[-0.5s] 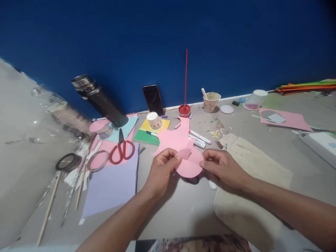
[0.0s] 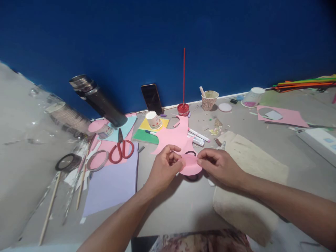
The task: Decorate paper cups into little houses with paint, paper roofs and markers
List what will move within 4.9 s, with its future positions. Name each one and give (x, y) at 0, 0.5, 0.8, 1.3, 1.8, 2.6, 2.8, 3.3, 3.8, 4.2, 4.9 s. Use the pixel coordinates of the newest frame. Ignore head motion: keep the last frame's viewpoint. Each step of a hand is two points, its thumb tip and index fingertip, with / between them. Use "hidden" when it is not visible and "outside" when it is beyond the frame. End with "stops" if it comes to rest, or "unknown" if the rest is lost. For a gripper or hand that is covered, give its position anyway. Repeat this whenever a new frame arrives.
pink paper circle: (190, 165) (192, 171) (194, 175) (196, 172) (192, 170) (194, 170) (194, 172) (193, 174) (188, 169) (188, 169) (187, 172)
left hand: (186, 163)/(183, 155) (187, 164)/(184, 170) (190, 167)/(186, 175) (184, 154)/(188, 161) (188, 166)/(185, 171) (191, 168)/(187, 174) (190, 168)/(191, 172) (187, 167)/(191, 172) (183, 162)/(182, 172) (182, 161)/(182, 170) (183, 166)/(186, 169)
right hand: (198, 162)/(199, 166) (197, 165)/(197, 168) (197, 168)/(198, 171) (201, 165)/(202, 169) (199, 158)/(199, 165) (199, 160)/(200, 166) (198, 161)/(199, 167) (198, 161)/(198, 167) (217, 131)/(217, 137) (207, 131)/(205, 135) (200, 146)/(202, 149)

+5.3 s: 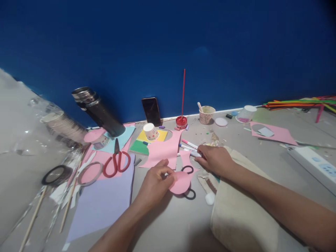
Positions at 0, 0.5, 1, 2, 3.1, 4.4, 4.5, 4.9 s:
pink paper circle: (180, 183) (184, 186) (190, 194) (174, 170) (183, 177) (182, 185) stops
white glue stick: (195, 154) (193, 152) (186, 168) (198, 155) (190, 164) (188, 180) (188, 181) (189, 178)
left hand: (175, 178)/(177, 182) (179, 177)/(182, 179) (184, 185)/(190, 187) (175, 169)/(172, 174) (179, 174)/(180, 179) (179, 183)/(179, 189) (179, 184)/(180, 190) (186, 186)/(184, 191)
right hand: (197, 158)/(200, 156) (198, 154)/(200, 153) (191, 165)/(193, 163) (204, 146)/(201, 150) (193, 161)/(193, 160) (191, 185)/(187, 179) (192, 186)/(187, 182) (193, 182)/(188, 176)

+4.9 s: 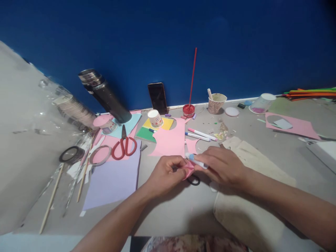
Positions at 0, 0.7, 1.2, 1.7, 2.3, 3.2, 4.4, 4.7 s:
pink paper circle: (188, 169) (193, 176) (194, 181) (192, 178) (191, 157) (185, 158) (185, 162) (185, 164)
white glue stick: (196, 161) (209, 158) (207, 165) (213, 159) (212, 154) (208, 157) (198, 162) (197, 164)
left hand: (191, 171)/(188, 176) (187, 171)/(185, 176) (189, 174)/(187, 180) (186, 173)/(184, 177) (177, 145)/(192, 153) (192, 164)/(189, 157) (190, 169)/(193, 169) (191, 169)/(195, 169)
right hand: (198, 167)/(194, 162) (197, 174)/(196, 166) (197, 170)/(197, 175) (195, 160)/(197, 163) (197, 152)/(197, 157) (194, 153)/(194, 147) (190, 164)/(187, 164) (191, 166)/(188, 166)

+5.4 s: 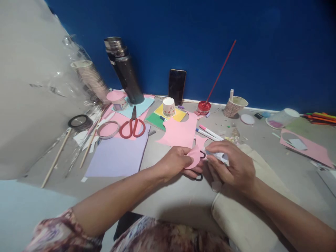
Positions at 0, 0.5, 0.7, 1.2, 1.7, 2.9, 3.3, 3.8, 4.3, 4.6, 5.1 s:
white glue stick: (219, 157) (214, 158) (211, 154) (217, 152) (224, 141) (215, 156) (213, 160) (213, 161) (214, 159) (219, 157) (221, 155)
left hand: (195, 167)/(203, 162) (197, 166)/(203, 162) (198, 166)/(203, 161) (196, 165)/(203, 160) (198, 159)/(202, 158) (189, 158)/(198, 152) (189, 153)/(190, 158) (193, 153)/(196, 158) (190, 153)/(194, 157) (187, 146)/(195, 148) (186, 148)/(195, 148)
right hand: (207, 156)/(205, 154) (204, 158)/(202, 156) (203, 156)/(199, 155) (207, 152)/(204, 151) (219, 137)/(217, 141) (205, 155)/(204, 159) (197, 156)/(201, 160) (200, 155)/(205, 163) (200, 154)/(204, 161) (199, 154)/(205, 156) (199, 154)/(202, 159)

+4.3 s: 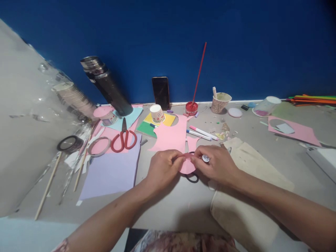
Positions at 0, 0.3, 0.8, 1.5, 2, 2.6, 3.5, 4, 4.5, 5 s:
pink paper circle: (187, 165) (185, 154) (184, 156) (184, 145) (190, 157) (190, 157) (193, 149) (191, 147) (191, 151) (190, 151)
white glue stick: (206, 159) (210, 156) (211, 154) (214, 150) (214, 153) (212, 155) (210, 163) (210, 163) (209, 168) (208, 165)
left hand: (182, 157)/(188, 160) (177, 150)/(185, 151) (176, 153)/(185, 152) (186, 150)/(186, 148) (191, 163)/(195, 160) (193, 168)/(197, 160) (192, 157)/(189, 161) (188, 151)/(186, 159) (193, 156)/(188, 161) (190, 154)/(188, 157)
right hand: (192, 157)/(197, 162) (190, 157)/(197, 157) (190, 157)/(194, 161) (202, 142)/(199, 142) (197, 153)/(202, 158) (199, 155)/(199, 160) (201, 145)/(203, 150) (200, 146)/(204, 152) (197, 149)/(200, 155) (196, 148)/(195, 152)

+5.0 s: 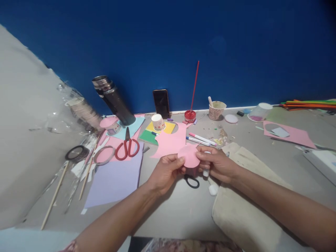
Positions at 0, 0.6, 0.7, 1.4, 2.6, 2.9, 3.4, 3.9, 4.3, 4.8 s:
pink paper circle: (189, 156) (182, 154) (181, 154) (178, 153) (188, 162) (191, 165) (192, 166) stops
white glue stick: (206, 169) (210, 147) (210, 139) (210, 128) (207, 129) stops
left hand: (188, 159)/(188, 163) (179, 160)/(181, 154) (179, 159)/(182, 152) (173, 152)/(171, 151) (186, 161)/(185, 150) (189, 158)/(185, 167) (191, 160)/(186, 167) stops
right hand: (194, 154)/(194, 157) (210, 128)/(208, 140) (213, 126)/(212, 135) (206, 131)/(208, 128) (193, 158)/(191, 163) (192, 160)/(192, 166) stops

